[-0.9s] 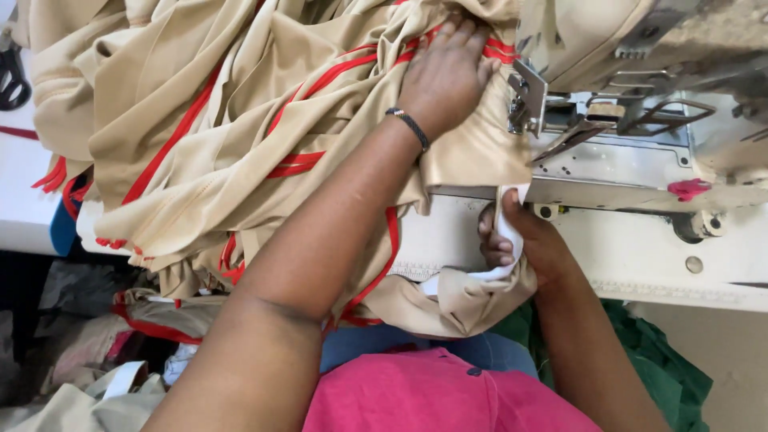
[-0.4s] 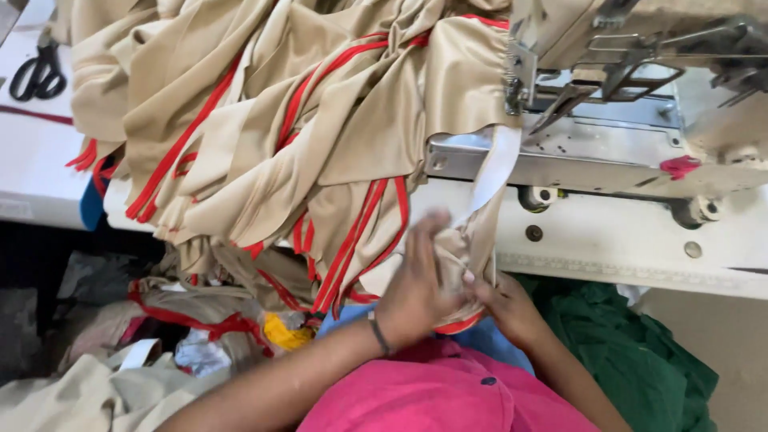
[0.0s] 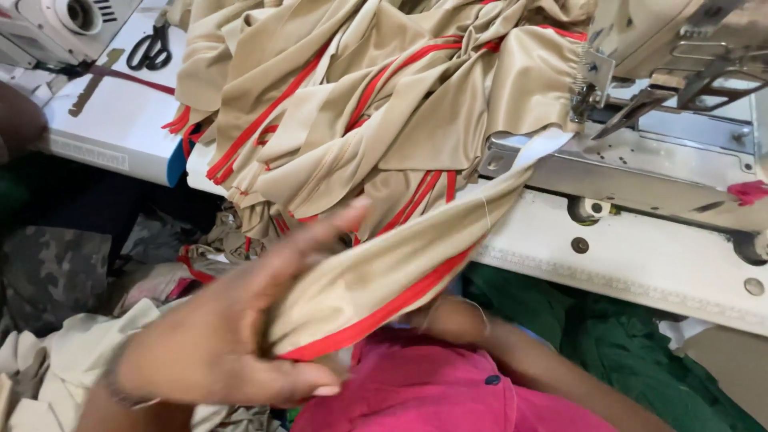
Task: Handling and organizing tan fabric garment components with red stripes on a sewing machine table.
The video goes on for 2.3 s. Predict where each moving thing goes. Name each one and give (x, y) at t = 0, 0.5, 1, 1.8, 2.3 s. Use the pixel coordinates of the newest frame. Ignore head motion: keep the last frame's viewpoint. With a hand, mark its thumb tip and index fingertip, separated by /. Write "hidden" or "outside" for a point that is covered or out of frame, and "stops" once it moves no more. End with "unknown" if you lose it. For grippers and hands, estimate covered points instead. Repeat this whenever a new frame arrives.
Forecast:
tan garment piece with red stripes: (384, 276) (409, 145) (441, 182) (451, 187) (461, 207)
left hand: (350, 371)/(372, 228) outside (541, 147)/(538, 127) (559, 140)/(541, 126) (573, 107)/(572, 106)
right hand: (500, 226)/(472, 225) (531, 318)/(528, 318) (564, 220)/(554, 205) (604, 218)/(581, 202) (507, 252)/(500, 232)

